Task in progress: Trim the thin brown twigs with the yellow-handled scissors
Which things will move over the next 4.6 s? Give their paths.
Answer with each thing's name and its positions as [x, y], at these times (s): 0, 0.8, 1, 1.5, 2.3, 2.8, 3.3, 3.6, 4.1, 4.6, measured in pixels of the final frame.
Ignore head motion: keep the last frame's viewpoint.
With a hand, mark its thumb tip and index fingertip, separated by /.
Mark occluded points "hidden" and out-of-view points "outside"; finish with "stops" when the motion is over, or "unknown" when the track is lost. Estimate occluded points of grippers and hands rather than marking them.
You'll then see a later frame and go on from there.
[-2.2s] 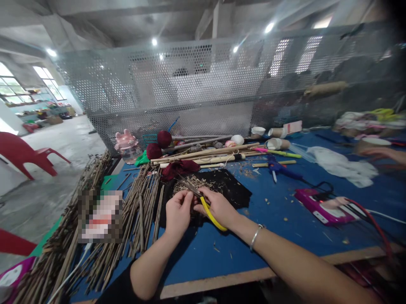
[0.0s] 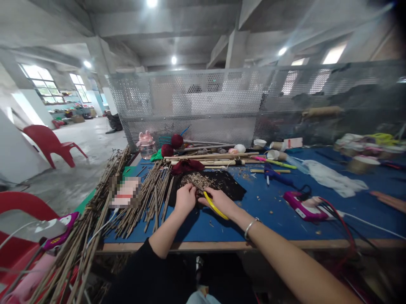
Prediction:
yellow-handled scissors: [207, 198] [215, 206] [215, 206] [214, 206] [214, 206] [214, 207] [215, 206] [218, 177] [216, 171] [206, 182]
thin brown twig: [168, 198] [168, 198] [168, 198] [168, 198] [167, 194] [162, 190] [174, 187] [200, 185] [208, 191] [202, 195]
left hand: [194, 188]/[198, 194] [157, 219]/[154, 210] [152, 209]/[151, 201] [164, 205]/[162, 200] [166, 205]/[164, 202] [164, 195]/[164, 199] [180, 189]/[176, 188] [206, 188]/[202, 185] [215, 187]/[215, 193] [204, 180]/[203, 183]
right hand: [200, 200]/[202, 196] [211, 206]/[214, 197] [211, 207]/[214, 198] [211, 208]/[214, 198] [211, 208]/[213, 198] [211, 209]/[213, 198] [211, 207]/[214, 198] [209, 179]/[211, 174] [206, 176]/[206, 170] [199, 190]/[201, 175]

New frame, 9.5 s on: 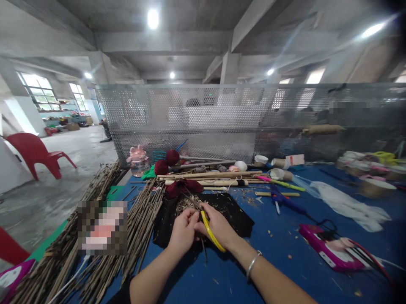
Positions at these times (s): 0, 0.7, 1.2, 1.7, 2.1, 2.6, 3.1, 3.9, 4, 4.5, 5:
right hand: [195, 226]/[198, 206] [193, 227]/[197, 214] [194, 232]/[196, 207] [193, 230]/[196, 214] [195, 224]/[198, 211] [193, 226]/[197, 209] [195, 230]/[197, 207] [195, 225]/[200, 219] [195, 229]/[199, 215] [195, 226]/[198, 209] [195, 234]/[197, 205]

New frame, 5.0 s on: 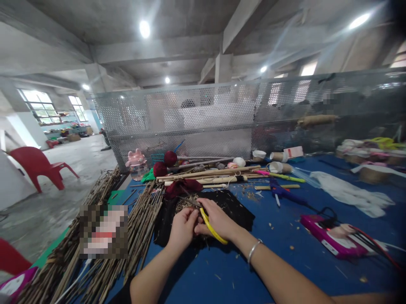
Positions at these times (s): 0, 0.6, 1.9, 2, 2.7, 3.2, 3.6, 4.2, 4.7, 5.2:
yellow-handled scissors: [204, 215] [199, 201] [200, 207] stops
thin brown twig: [197, 216] [194, 199] stops
left hand: [198, 210]/[199, 216] [193, 196]/[195, 195] [191, 200]/[193, 201] [192, 201]/[193, 200] [192, 201]/[193, 203] [191, 199]/[190, 200] [191, 199]/[190, 199] [195, 201]/[194, 198] stops
right hand: [194, 230]/[195, 201] [187, 217]/[191, 190] [189, 215]/[190, 200] [189, 217]/[191, 199] [187, 216]/[191, 202] [189, 212]/[192, 202] [190, 213]/[192, 200] [190, 212]/[194, 194] [189, 211]/[192, 200] [190, 208]/[191, 202]

